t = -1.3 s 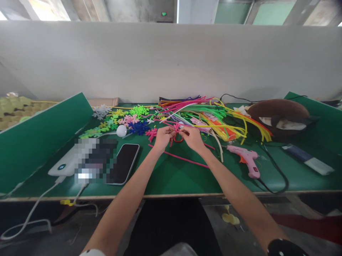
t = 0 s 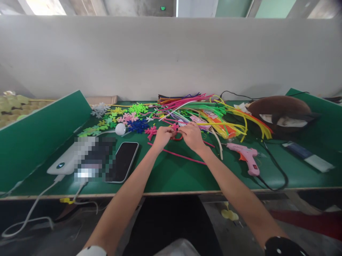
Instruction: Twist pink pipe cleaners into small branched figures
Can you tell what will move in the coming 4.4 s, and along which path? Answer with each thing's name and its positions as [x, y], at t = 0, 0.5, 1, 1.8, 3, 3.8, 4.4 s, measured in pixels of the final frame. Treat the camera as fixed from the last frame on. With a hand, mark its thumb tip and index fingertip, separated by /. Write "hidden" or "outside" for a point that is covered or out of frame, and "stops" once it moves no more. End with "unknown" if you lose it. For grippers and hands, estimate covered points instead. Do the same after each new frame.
right hand: [179, 130]/[177, 134] [180, 132]/[176, 135] [181, 130]/[179, 132] [179, 132]/[182, 132] [177, 133]/[176, 134] [175, 136]/[179, 134] [177, 128]/[180, 130]

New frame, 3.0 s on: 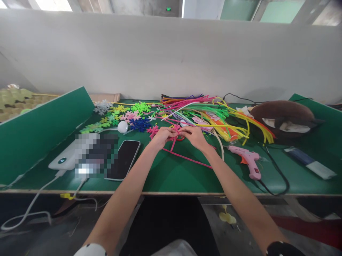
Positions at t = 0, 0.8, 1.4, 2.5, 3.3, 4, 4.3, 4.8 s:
left hand: [177, 135]/[176, 134] [180, 131]/[179, 130] [185, 134]/[183, 133] [182, 132]/[182, 131] [177, 137]/[179, 132] [177, 134]/[180, 136] [177, 134]/[180, 136] [179, 131]/[177, 136]
right hand: [179, 133]/[178, 134] [178, 136]/[181, 135] [180, 128]/[182, 130] [180, 131]/[183, 131] [180, 131]/[181, 133] [183, 132]/[184, 127] [183, 131]/[188, 126] [181, 133]/[184, 131]

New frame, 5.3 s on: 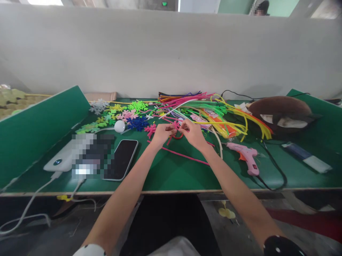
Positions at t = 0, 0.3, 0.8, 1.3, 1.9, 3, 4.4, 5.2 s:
left hand: [180, 131]/[177, 131] [177, 132]/[176, 133] [177, 131]/[175, 135] [151, 125]/[153, 118] [163, 128]/[165, 129] [177, 128]/[177, 129] [177, 132]/[176, 130] [177, 125]/[176, 128]
right hand: [180, 130]/[181, 129] [181, 130]/[179, 132] [180, 129]/[179, 132] [186, 125]/[183, 128] [182, 126]/[180, 129] stops

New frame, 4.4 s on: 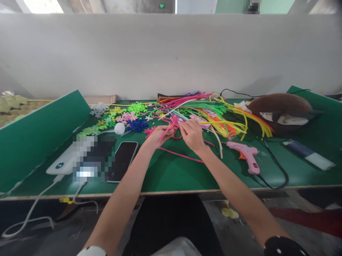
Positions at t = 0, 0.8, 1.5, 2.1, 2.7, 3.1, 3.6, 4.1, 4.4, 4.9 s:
pink pipe cleaner figure with long ends: [174, 123] [174, 124] [177, 126] [176, 126] [175, 127] [176, 127] [176, 128] [172, 131] [173, 127] [176, 128]
right hand: [182, 125]/[178, 127] [180, 126]/[178, 128] [179, 126]/[181, 129] [178, 126]/[181, 127] [178, 129]/[176, 129] [179, 129]/[177, 129] [178, 130]/[179, 132] [176, 134]/[171, 137] [175, 127]/[176, 131] [177, 131]/[177, 131]

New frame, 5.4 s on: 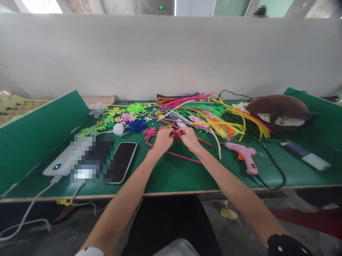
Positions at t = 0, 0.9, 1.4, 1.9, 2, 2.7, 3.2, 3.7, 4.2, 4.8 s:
left hand: [172, 135]/[174, 138] [176, 131]/[175, 132] [175, 129]/[172, 132] [176, 130]/[173, 132] [175, 131]/[173, 134] [176, 131]/[174, 136] [175, 130]/[174, 133] [173, 128]/[169, 133] [176, 132]/[172, 136] [175, 136]/[170, 140]
right hand: [176, 134]/[176, 136] [175, 127]/[177, 131] [175, 130]/[176, 132] [176, 129]/[175, 131] [176, 130]/[176, 132] stops

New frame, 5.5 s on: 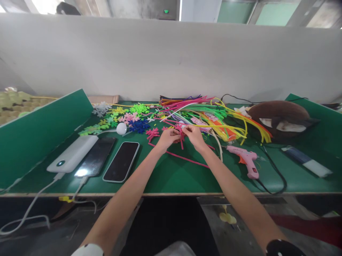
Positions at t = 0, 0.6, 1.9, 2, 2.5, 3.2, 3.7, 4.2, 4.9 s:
left hand: [182, 137]/[180, 135] [180, 136]/[179, 141] [181, 133]/[180, 130] [182, 134]/[181, 130] [181, 133]/[181, 132] [180, 132]/[181, 130] [177, 132]/[181, 132] [180, 133]/[183, 135] [179, 135]/[180, 137]

